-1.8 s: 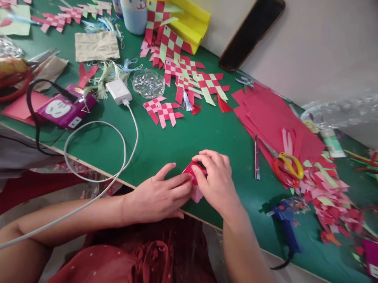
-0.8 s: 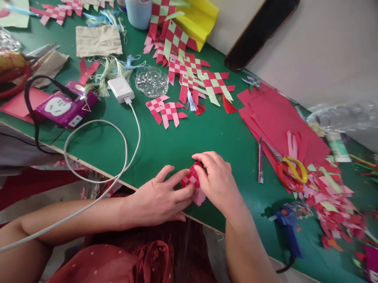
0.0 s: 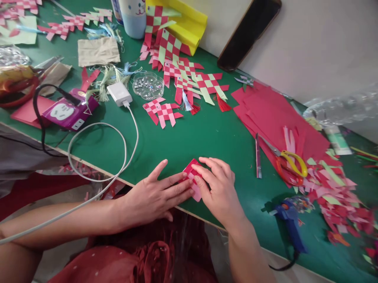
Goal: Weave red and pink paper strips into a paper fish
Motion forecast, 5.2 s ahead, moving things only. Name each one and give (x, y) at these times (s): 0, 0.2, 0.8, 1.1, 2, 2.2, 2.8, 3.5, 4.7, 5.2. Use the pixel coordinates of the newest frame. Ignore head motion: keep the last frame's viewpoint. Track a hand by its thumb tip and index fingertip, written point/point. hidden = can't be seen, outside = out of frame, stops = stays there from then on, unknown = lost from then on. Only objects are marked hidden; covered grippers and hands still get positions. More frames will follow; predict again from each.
left hand: (174, 216)/(192, 193) (171, 220)/(194, 192) (171, 220)/(190, 191) (173, 216)/(187, 190) (176, 214)/(187, 189) (179, 211)/(186, 188) (182, 195)/(186, 190) (178, 214)/(190, 189) (179, 217)/(191, 191) (189, 224)/(201, 188)
right hand: (198, 175)/(193, 167) (202, 175)/(194, 165) (200, 201)/(193, 191) (204, 203)/(197, 191) (202, 208)/(197, 203) (203, 203)/(201, 201) (202, 199)/(200, 197) (199, 202)/(196, 194) (203, 200)/(200, 188) (214, 196)/(206, 187)

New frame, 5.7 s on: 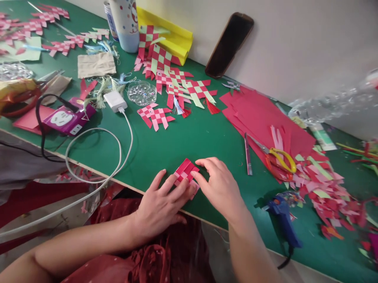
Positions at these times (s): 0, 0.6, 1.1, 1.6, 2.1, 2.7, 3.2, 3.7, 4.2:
left hand: (186, 221)/(195, 186) (185, 205)/(194, 187) (183, 199)/(193, 186) (184, 200)/(194, 186) (187, 212)/(195, 188) (173, 218)/(182, 187) (169, 220)/(181, 188) (172, 216)/(183, 189) (169, 225)/(186, 194)
right hand: (196, 170)/(196, 164) (194, 174)/(193, 167) (197, 168)/(194, 159) (186, 160)/(192, 150) (182, 160)/(189, 149) (180, 161)/(188, 149) (191, 163)/(190, 155) (195, 201)/(190, 197) (195, 198)/(191, 197)

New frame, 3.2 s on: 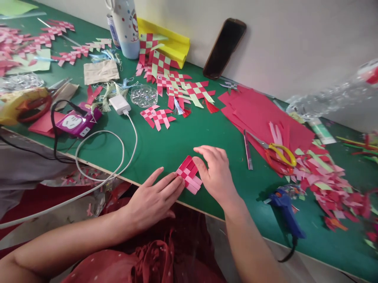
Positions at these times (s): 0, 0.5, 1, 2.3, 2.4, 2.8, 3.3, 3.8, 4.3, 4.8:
blue hot glue gun: (285, 207) (285, 207) (285, 207) (285, 207) (285, 207) (285, 203) (322, 209) (239, 196) (232, 183) (235, 184)
left hand: (174, 215)/(185, 184) (177, 212)/(187, 185) (174, 220)/(189, 189) (182, 218)/(190, 189) (183, 218)/(190, 188) (184, 214)/(191, 188) (181, 207)/(190, 187) (179, 198)/(191, 185) (182, 208)/(191, 185) (185, 181)/(187, 181)
right hand: (193, 159)/(192, 152) (199, 195)/(194, 192) (198, 193)/(195, 192) (233, 203)/(230, 191) (265, 205)/(269, 194) (278, 206)/(291, 196) (323, 216)/(303, 205) (240, 204)/(223, 197) (234, 189)/(221, 185) (232, 189)/(220, 181)

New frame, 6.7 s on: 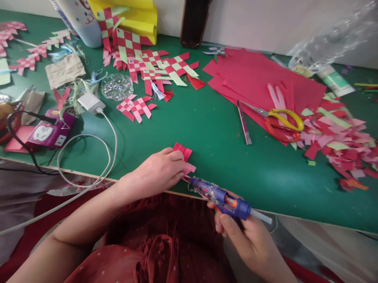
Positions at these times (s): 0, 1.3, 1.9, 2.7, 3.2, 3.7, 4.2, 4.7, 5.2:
blue hot glue gun: (222, 199) (209, 195) (210, 195) (210, 198) (210, 199) (209, 197) (208, 199) (208, 199) (209, 202)
right hand: (220, 212)/(209, 199) (213, 209)/(209, 189) (214, 210)/(209, 188) (215, 211)/(210, 190) (218, 213)/(211, 190) (216, 211)/(209, 188) (214, 211)/(209, 189) (215, 212)/(209, 189) (217, 213)/(209, 191)

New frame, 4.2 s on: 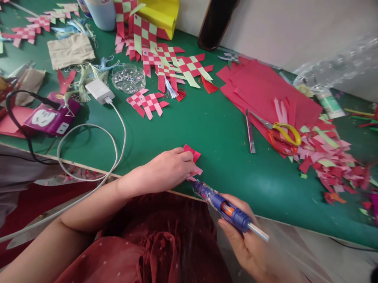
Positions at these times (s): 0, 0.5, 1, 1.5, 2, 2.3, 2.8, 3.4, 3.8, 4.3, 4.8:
blue hot glue gun: (225, 206) (224, 206) (225, 208) (226, 208) (221, 206) (240, 215) (226, 206) (250, 213) (271, 174) (266, 175) (266, 175)
left hand: (196, 174)/(196, 174) (196, 174)/(196, 174) (196, 175)/(196, 175) (196, 175)/(196, 174) (196, 174)/(198, 174) (195, 176)/(197, 174) (196, 174)/(197, 174) (197, 176)/(196, 176) (189, 173)/(194, 181) (187, 186)/(194, 183) (177, 205)/(193, 179)
right hand: (222, 216)/(218, 194) (222, 217)/(217, 194) (225, 218)/(218, 196) (225, 217)/(218, 195) (223, 214)/(216, 195) (239, 229)/(232, 204) (226, 218)/(221, 197) (244, 223)/(241, 201) (261, 181)/(280, 162) (236, 188)/(233, 172) (212, 186)/(195, 177)

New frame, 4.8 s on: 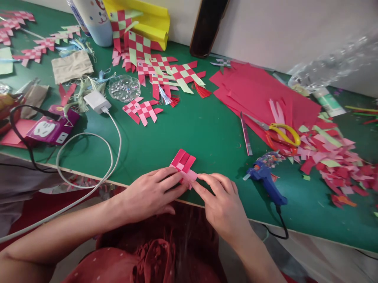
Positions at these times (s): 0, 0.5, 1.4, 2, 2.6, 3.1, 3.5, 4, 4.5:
left hand: (173, 211)/(188, 184) (175, 210)/(189, 185) (175, 199)/(186, 184) (176, 199)/(188, 183) (175, 198)/(187, 184) (175, 199)/(186, 184) (174, 200)/(189, 183) (174, 200)/(187, 185) (168, 206)/(190, 183)
right hand: (207, 191)/(190, 181) (194, 173)/(188, 166) (186, 162)/(180, 160) (181, 160)/(171, 161) (180, 156)/(172, 160) (188, 167)/(180, 163) (193, 178)/(188, 171) (193, 186)/(188, 179) (193, 186)/(189, 182)

